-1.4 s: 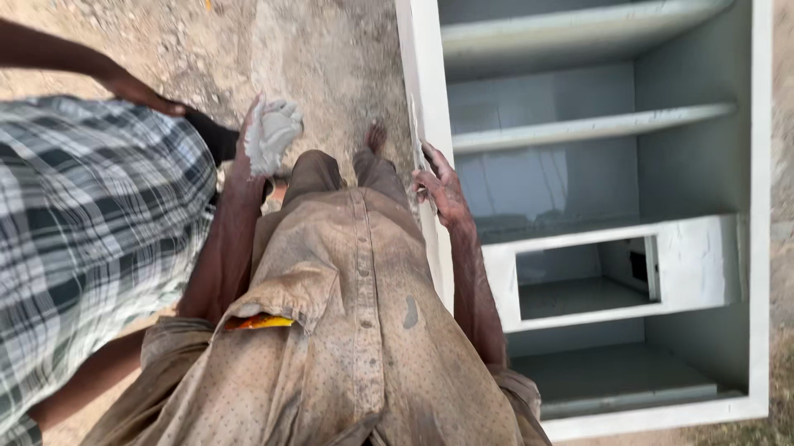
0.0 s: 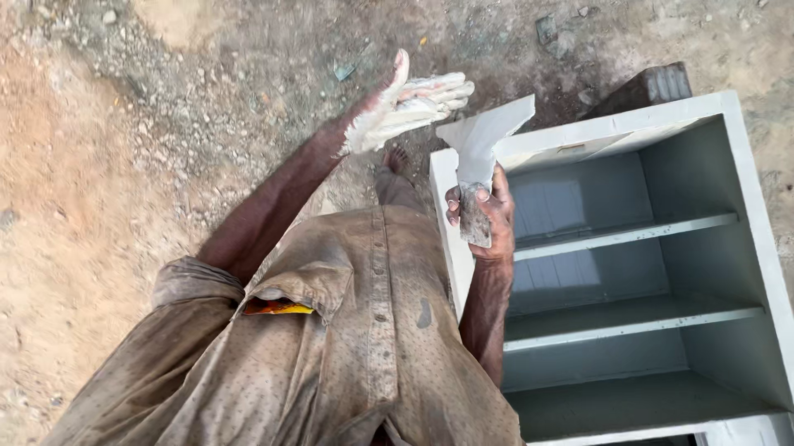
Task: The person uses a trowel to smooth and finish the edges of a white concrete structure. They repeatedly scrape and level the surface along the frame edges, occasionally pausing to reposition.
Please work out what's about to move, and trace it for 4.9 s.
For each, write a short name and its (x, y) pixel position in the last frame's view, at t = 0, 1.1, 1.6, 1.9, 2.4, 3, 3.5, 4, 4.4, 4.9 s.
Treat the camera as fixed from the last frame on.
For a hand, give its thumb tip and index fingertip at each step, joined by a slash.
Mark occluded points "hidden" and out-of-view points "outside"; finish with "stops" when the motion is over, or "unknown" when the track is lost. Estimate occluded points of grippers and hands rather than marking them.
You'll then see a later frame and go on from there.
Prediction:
putty-covered scraper trowel: (479, 155) outside outside outside outside outside outside outside outside hidden
left hand: (399, 55)/(460, 79) outside outside outside outside outside outside unknown
right hand: (481, 189)/(478, 152) outside outside outside outside outside outside unknown

